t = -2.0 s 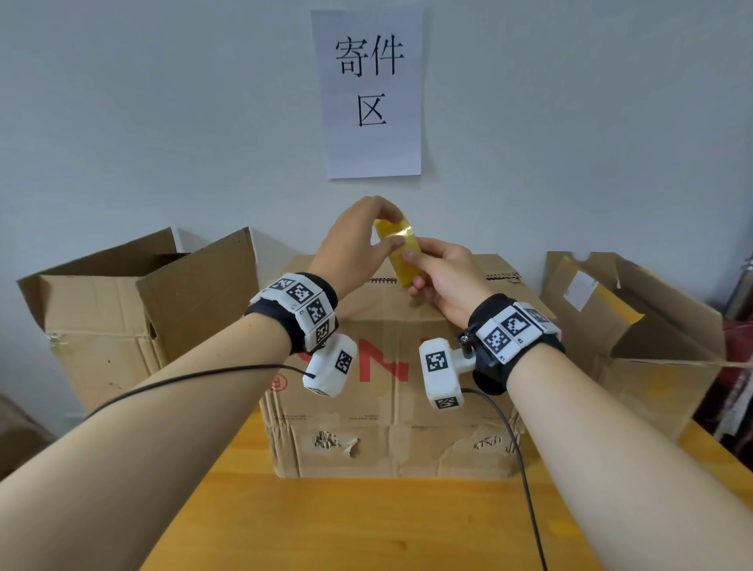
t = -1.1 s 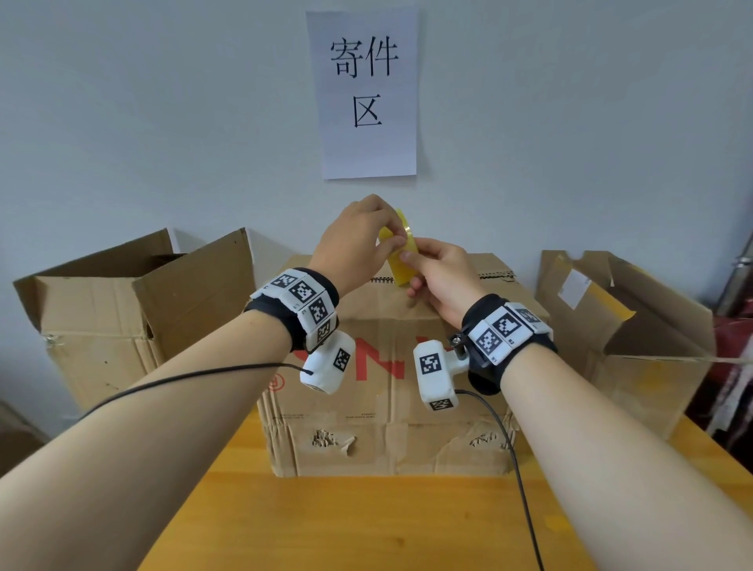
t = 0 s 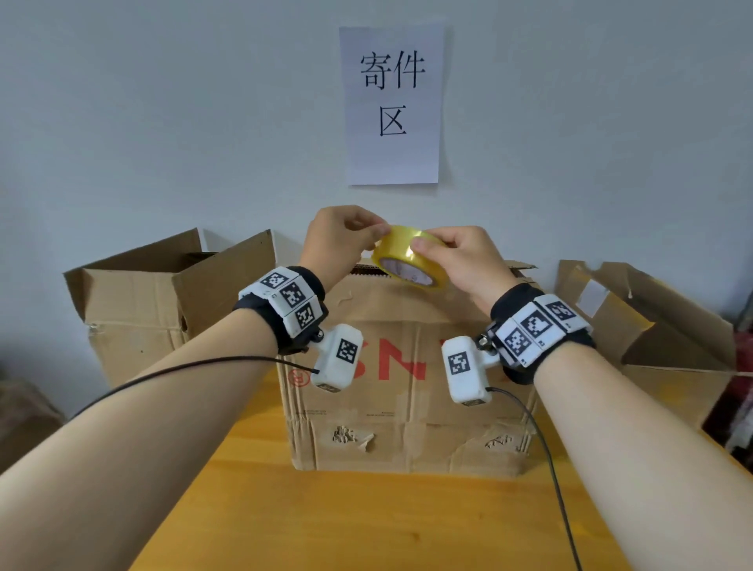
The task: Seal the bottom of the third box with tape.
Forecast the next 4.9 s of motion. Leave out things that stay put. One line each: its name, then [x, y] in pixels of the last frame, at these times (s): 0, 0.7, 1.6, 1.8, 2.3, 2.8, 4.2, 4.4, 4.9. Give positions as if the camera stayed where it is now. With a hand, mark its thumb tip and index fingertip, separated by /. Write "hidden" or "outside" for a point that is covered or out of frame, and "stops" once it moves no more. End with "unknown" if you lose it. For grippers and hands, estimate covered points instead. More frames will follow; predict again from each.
yellowish packing tape roll: [409, 258] [419, 269] [415, 268] [419, 266] [409, 268] [420, 264] [418, 268] [423, 271] [434, 264]
left hand: [384, 225]/[384, 229] [390, 241]/[394, 246] [383, 232]/[381, 237] [394, 236]/[390, 242] [354, 231]/[356, 235] [374, 231]/[373, 238] [344, 214]/[346, 218] [337, 209]/[338, 214] [320, 181]/[323, 186]
right hand: [412, 238]/[410, 237] [419, 241]/[417, 246] [412, 231]/[423, 264] [417, 227]/[421, 255] [401, 254]/[410, 278] [416, 223]/[422, 254] [411, 260]/[418, 284] [404, 253]/[418, 278] [413, 267]/[426, 273]

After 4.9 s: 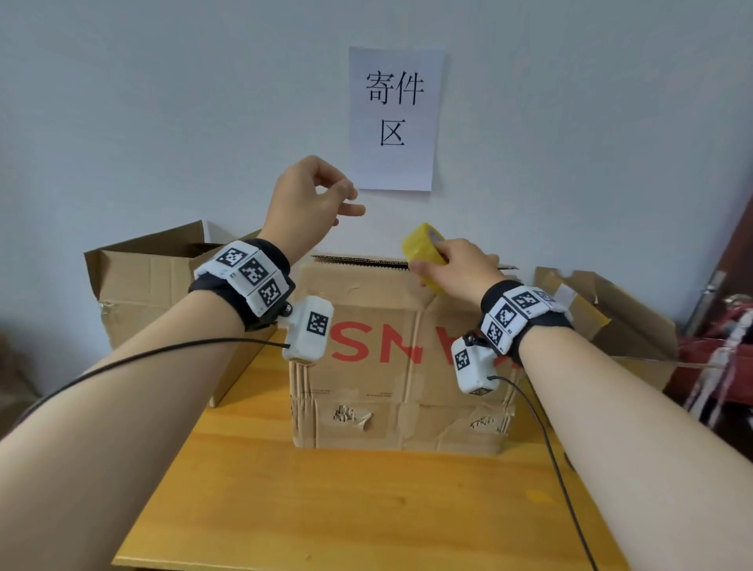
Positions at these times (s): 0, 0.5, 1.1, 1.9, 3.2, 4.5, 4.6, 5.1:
yellowish packing tape roll: [429, 257] [451, 273] [498, 266] [484, 280] [456, 283] [470, 250] [469, 250] [461, 252]
left hand: [340, 181]/[343, 186] [336, 152]/[338, 159] [322, 114]/[326, 120] [300, 175]/[307, 179] [281, 215]/[286, 219] [327, 241]/[333, 245] [326, 241]/[331, 245] [316, 243]/[320, 244]
right hand: [411, 260]/[420, 267] [425, 267]/[446, 287] [458, 255]/[479, 252] [459, 261]/[491, 277] [447, 219]/[467, 249] [484, 253]/[482, 242] [484, 257]/[480, 247] [479, 247]/[476, 241]

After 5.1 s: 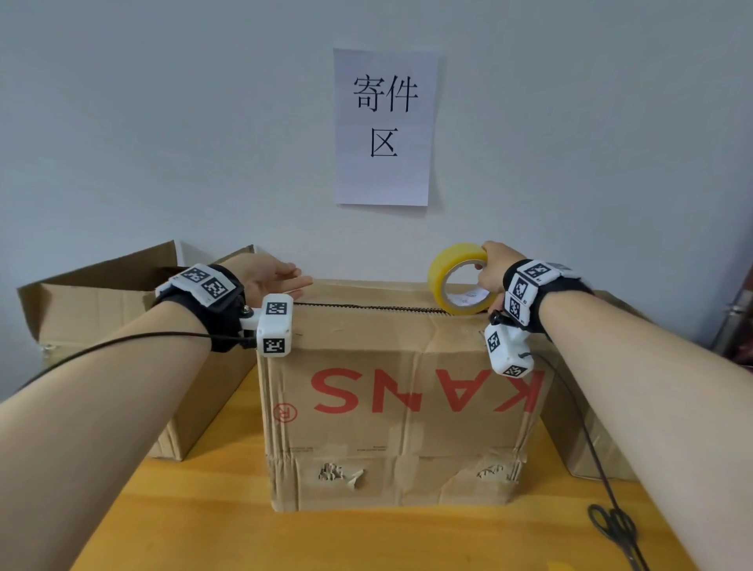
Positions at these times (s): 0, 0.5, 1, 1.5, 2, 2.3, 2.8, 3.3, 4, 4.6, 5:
left hand: [295, 271]/[298, 274] [280, 279]/[284, 285] [264, 285]/[271, 287] [272, 287]/[278, 291] [275, 283]/[276, 293] [272, 278]/[254, 289] [259, 286]/[261, 292] [282, 279]/[277, 288] [327, 295]/[321, 297] [289, 274]/[288, 276] [273, 275]/[277, 282]
right hand: [485, 272]/[481, 265] [477, 268]/[478, 262] [485, 264]/[483, 263] [495, 261]/[496, 259] [495, 265]/[495, 258] [495, 265]/[496, 259] [499, 265]/[500, 259] [497, 266]/[500, 258] [499, 268]/[499, 258] [493, 268]/[493, 256] [489, 267]/[488, 256]

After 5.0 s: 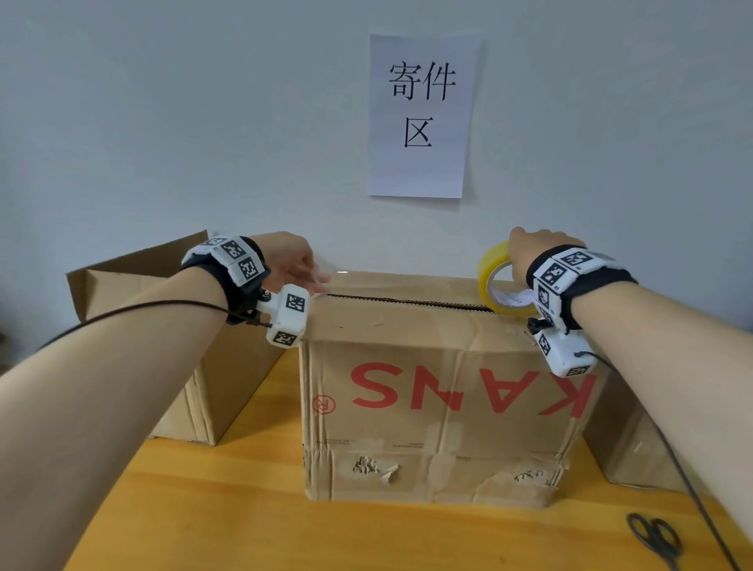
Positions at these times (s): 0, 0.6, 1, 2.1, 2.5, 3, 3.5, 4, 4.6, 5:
left hand: [309, 266]/[314, 273] [321, 286]/[321, 292] [326, 292]/[316, 294] [325, 295]/[311, 294] [325, 290]/[289, 308] [288, 277]/[293, 276] [310, 266]/[316, 269] [324, 288]/[322, 296] [337, 285]/[318, 291] [389, 286]/[363, 302]
right hand: [532, 262]/[531, 251] [528, 259]/[528, 248] [527, 260]/[526, 249] [513, 262]/[511, 259] [512, 263]/[510, 255] [512, 262]/[512, 255] [515, 262]/[513, 254] stops

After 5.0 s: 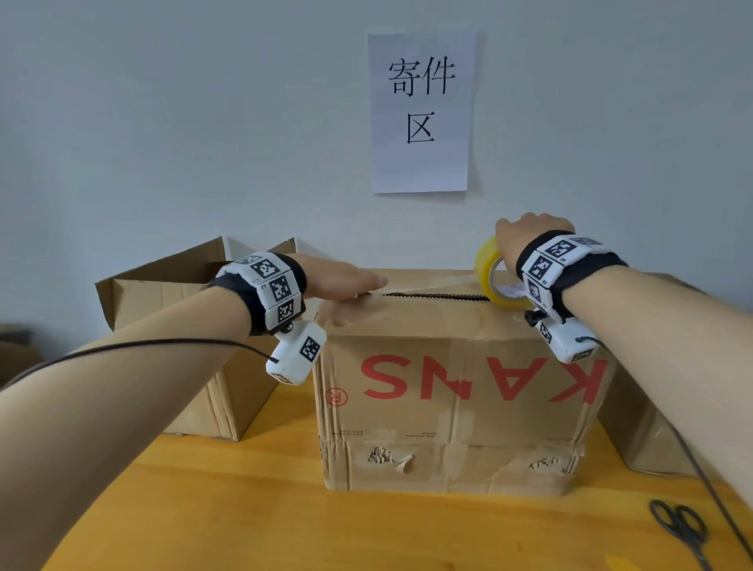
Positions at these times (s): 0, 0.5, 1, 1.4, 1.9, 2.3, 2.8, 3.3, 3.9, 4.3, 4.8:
yellowish packing tape roll: [507, 272] [508, 273] [509, 273] [509, 273] [514, 267] [506, 271] [466, 279] [490, 285] [480, 279] [468, 267] [465, 266]
cardboard box with red KANS lettering: [455, 377] [455, 377] [455, 377] [455, 377] [455, 377] [438, 382] [430, 384] [469, 400] [467, 387] [466, 377] [468, 376]
left hand: [394, 280]/[370, 297] [417, 271]/[386, 295] [435, 266]/[391, 284] [454, 263]/[411, 289] [441, 327]/[419, 306] [404, 341]/[406, 293] [338, 296]/[331, 283] [554, 397]/[468, 304] [471, 402]/[445, 298] [437, 375]/[423, 296] [482, 371]/[441, 296]
right hand: [521, 251]/[518, 237] [519, 253]/[514, 238] [520, 254]/[516, 236] [514, 259]/[513, 238] [539, 269]/[537, 257] [517, 286]/[533, 269] [463, 300]/[493, 302] [479, 309]/[518, 301] [466, 305]/[509, 288] [449, 273]/[489, 271] [445, 271]/[467, 265]

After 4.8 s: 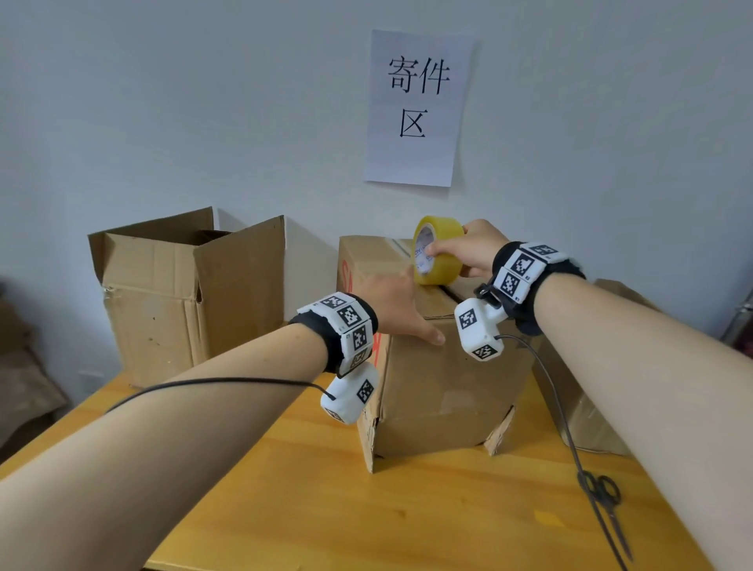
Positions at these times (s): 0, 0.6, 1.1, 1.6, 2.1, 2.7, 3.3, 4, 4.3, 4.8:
yellowish packing tape roll: [439, 250] [444, 255] [473, 272] [498, 297] [518, 343] [489, 259] [479, 251] [475, 253] stops
cardboard box with red KANS lettering: [433, 348] [432, 347] [434, 348] [434, 350] [434, 353] [413, 352] stops
left hand: [444, 339]/[416, 275] [444, 339]/[407, 295] [445, 337]/[405, 295] [446, 338]/[406, 296] [449, 338]/[407, 292] [387, 337]/[376, 271] [417, 261]/[421, 266] [421, 247]/[419, 234] [427, 234]/[422, 216] [426, 274]/[432, 254]
right hand: [421, 251]/[441, 251] [428, 239]/[448, 248] [450, 239]/[480, 247] [464, 260]/[495, 262] [478, 312]/[512, 306] [503, 225]/[500, 249] [499, 237]/[480, 246] [502, 239]/[486, 248] stops

